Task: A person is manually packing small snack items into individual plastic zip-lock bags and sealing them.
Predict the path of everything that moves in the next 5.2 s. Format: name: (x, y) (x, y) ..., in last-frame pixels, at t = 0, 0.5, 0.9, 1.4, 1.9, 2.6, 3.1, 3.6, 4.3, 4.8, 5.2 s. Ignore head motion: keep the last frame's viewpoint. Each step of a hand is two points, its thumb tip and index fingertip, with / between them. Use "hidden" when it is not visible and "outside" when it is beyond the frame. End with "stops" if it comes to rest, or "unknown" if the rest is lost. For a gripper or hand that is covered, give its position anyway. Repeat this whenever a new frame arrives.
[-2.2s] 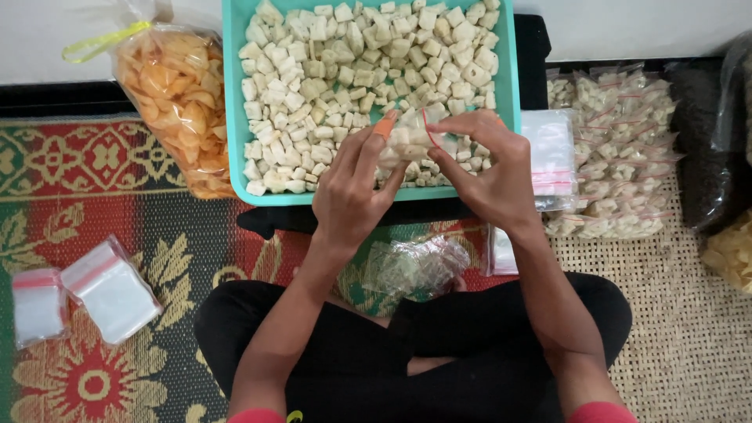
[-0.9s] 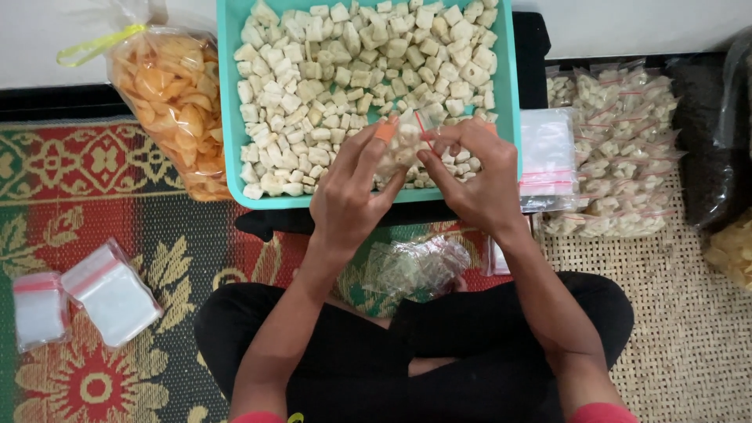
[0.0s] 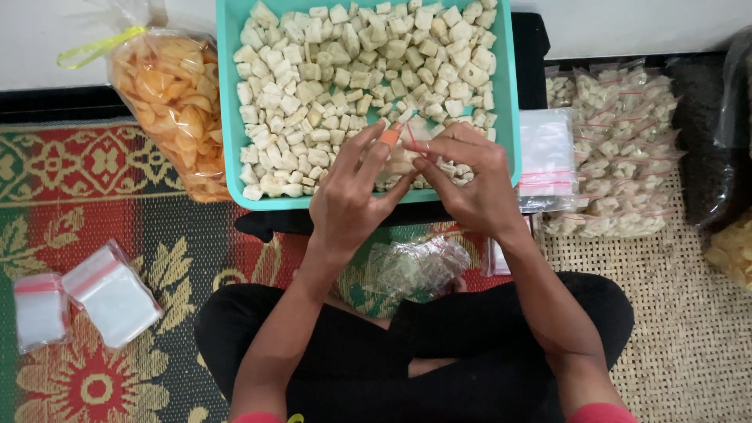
pale snack cube: hidden hidden hidden hidden hidden hidden hidden hidden (479, 150) (451, 143) (428, 149)
left hand: (417, 168)/(390, 146) (414, 162)/(389, 145) (409, 163)/(388, 143) (407, 161)/(388, 134) (405, 162)/(383, 142) (410, 165)/(385, 142) (414, 167)/(390, 144) (410, 163)/(379, 131) (412, 160)/(377, 128) (413, 162)/(382, 136) (414, 164)/(383, 136)
right hand: (419, 161)/(411, 145) (420, 165)/(414, 149) (421, 170)/(404, 150) (416, 168)/(409, 157) (415, 170)/(401, 161) (409, 173)/(405, 169) (421, 156)/(416, 156) (470, 119)/(470, 98) (462, 150)/(462, 135) (454, 154)/(452, 132) (433, 160)/(436, 142)

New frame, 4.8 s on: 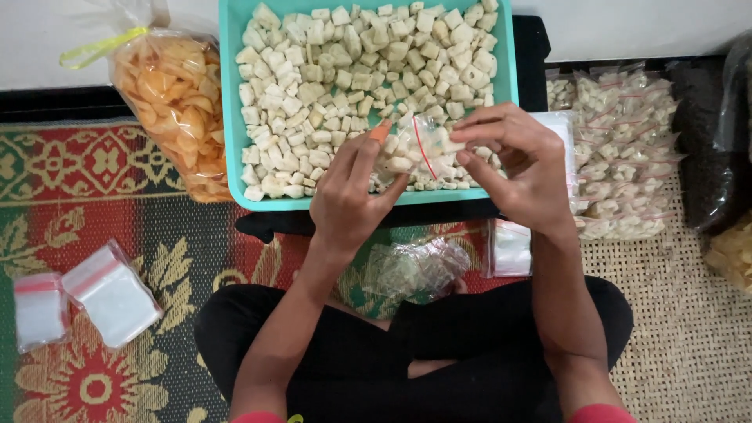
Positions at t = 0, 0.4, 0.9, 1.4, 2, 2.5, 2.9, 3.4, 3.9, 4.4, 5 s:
pale snack cube: (452, 145) (430, 151) (411, 168) (403, 163) (407, 162) hidden hidden hidden hidden hidden hidden
left hand: (414, 163)/(384, 138) (415, 166)/(385, 138) (417, 163)/(385, 139) (414, 164)/(386, 141) (414, 162)/(391, 135) (415, 164)/(392, 131) (418, 162)/(392, 127) (420, 169)/(396, 141) (413, 165)/(398, 146) (418, 169)/(399, 148) (404, 162)/(388, 145)
right hand: (455, 156)/(454, 134) (435, 161)/(437, 144) (420, 178)/(419, 153) (420, 160)/(419, 142) (418, 172)/(413, 163) (417, 164)/(416, 154) (426, 153)/(433, 144) (419, 163)/(417, 154) (419, 158)/(416, 149) (421, 156)/(417, 151) (472, 124)/(469, 112)

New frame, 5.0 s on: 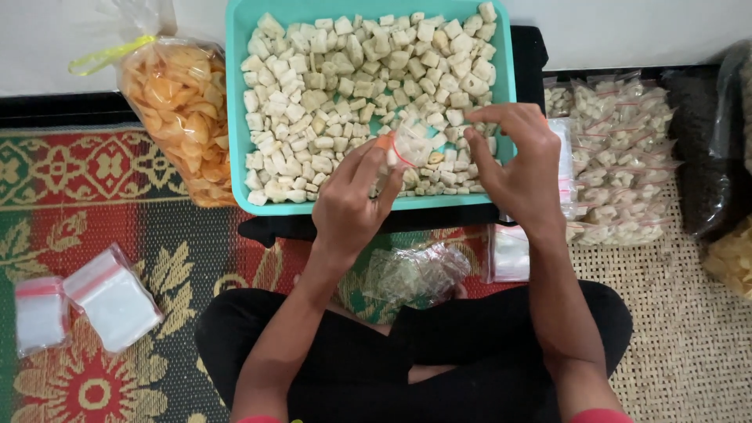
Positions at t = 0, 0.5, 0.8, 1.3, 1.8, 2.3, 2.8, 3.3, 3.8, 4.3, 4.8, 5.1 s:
small clear zip-lock bag with red seal: (410, 146) (410, 146) (410, 147) (413, 145) (414, 145) (413, 147) (412, 151) (410, 151) (401, 163) (404, 170) stops
pale snack cube: hidden hidden hidden hidden (453, 125) (449, 140) (429, 153) hidden hidden hidden hidden hidden
left hand: (403, 166)/(388, 149) (406, 165)/(388, 151) (406, 166)/(387, 151) (408, 167)/(387, 150) (404, 165)/(388, 149) (412, 163)/(390, 144) (412, 165)/(391, 145) (420, 176)/(395, 144) (413, 175)/(396, 146) (401, 167)/(398, 150) stops
right hand: (471, 128)/(467, 117) (457, 151)/(452, 120) (452, 153)/(449, 115) (448, 155)/(439, 127) (455, 135)/(448, 111) (455, 153)/(459, 126) (430, 160)/(427, 148) (427, 164)/(425, 132) (420, 175)/(414, 153) (414, 179)/(413, 161) (421, 169)/(423, 161) (422, 164)/(421, 162)

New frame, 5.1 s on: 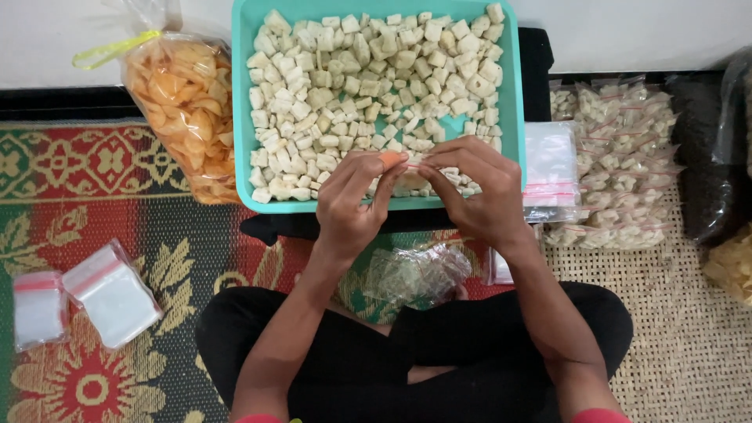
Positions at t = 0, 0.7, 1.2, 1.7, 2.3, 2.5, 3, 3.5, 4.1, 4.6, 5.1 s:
small clear zip-lock bag with red seal: (409, 174) (420, 153) (417, 157) (410, 161) (413, 160) (417, 159) (412, 163) (404, 166) (398, 170) (401, 172) (404, 165)
left hand: (406, 164)/(403, 153) (422, 173)/(399, 146) (420, 176)/(405, 145) (413, 181)/(402, 146) (417, 182)/(401, 151) (419, 185)/(405, 148) (415, 185)/(403, 145) (416, 187)/(401, 140) (412, 184)/(396, 129) (411, 179)/(388, 123) (414, 187)/(388, 119)
right hand: (424, 164)/(423, 162) (430, 163)/(439, 134) (425, 168)/(427, 142) (431, 163)/(432, 146) (423, 179)/(422, 148) (428, 182)/(429, 157) (429, 181)/(431, 156) (433, 167)/(432, 159) (427, 180)/(425, 173) (434, 180)/(422, 174) (434, 181)/(430, 159)

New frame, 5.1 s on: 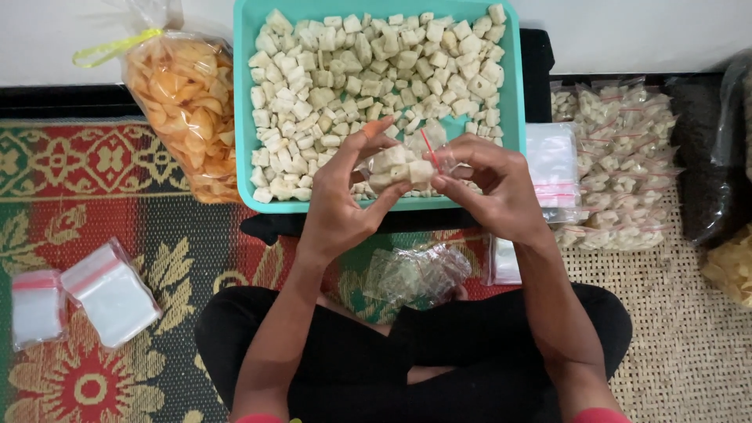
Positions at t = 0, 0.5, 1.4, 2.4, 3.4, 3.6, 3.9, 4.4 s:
small clear zip-lock bag with red seal: (405, 165) (402, 166) (403, 165) (402, 166) (392, 176) stops
left hand: (415, 187)/(390, 118) (404, 194)/(397, 126) (401, 187)/(397, 127) (411, 186)/(398, 142) (397, 160)/(400, 164) (403, 163)/(401, 172) (416, 177)/(404, 156) (416, 176)/(397, 149)
right hand: (434, 181)/(431, 159) (429, 184)/(423, 157) (424, 183)/(420, 162) (429, 175)/(424, 159) (415, 187)/(411, 169) (407, 191)/(402, 171) (416, 182)/(410, 165) (414, 181)/(407, 173)

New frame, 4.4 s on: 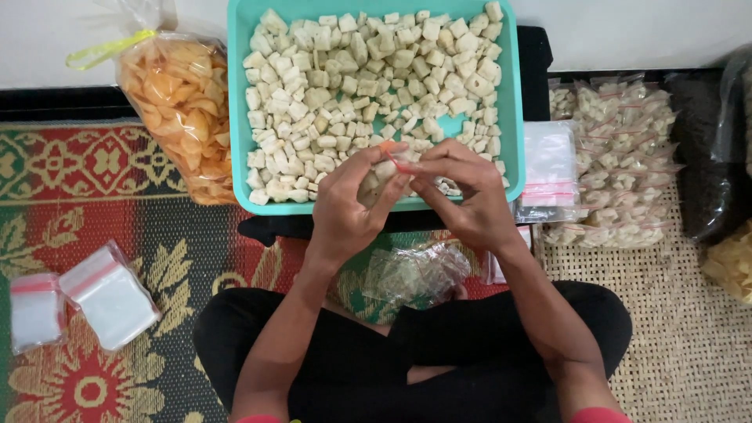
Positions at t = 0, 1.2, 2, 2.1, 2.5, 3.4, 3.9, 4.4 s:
small clear zip-lock bag with red seal: (387, 176) (390, 189) (396, 161) (396, 155) (398, 160) (402, 160) (401, 160) (408, 157)
left hand: (413, 175)/(394, 148) (391, 174)/(387, 150) (416, 173)/(383, 136) (408, 175)/(375, 133) (411, 183)/(378, 138) (403, 180)/(379, 148) (404, 179)/(382, 147) (408, 171)/(387, 143)
right hand: (412, 180)/(404, 172) (409, 182)/(406, 172) (438, 157)/(432, 147) (459, 143)/(451, 129) (446, 148)/(444, 125) (441, 161)/(432, 129) (444, 155)/(432, 138) (456, 143)/(462, 127)

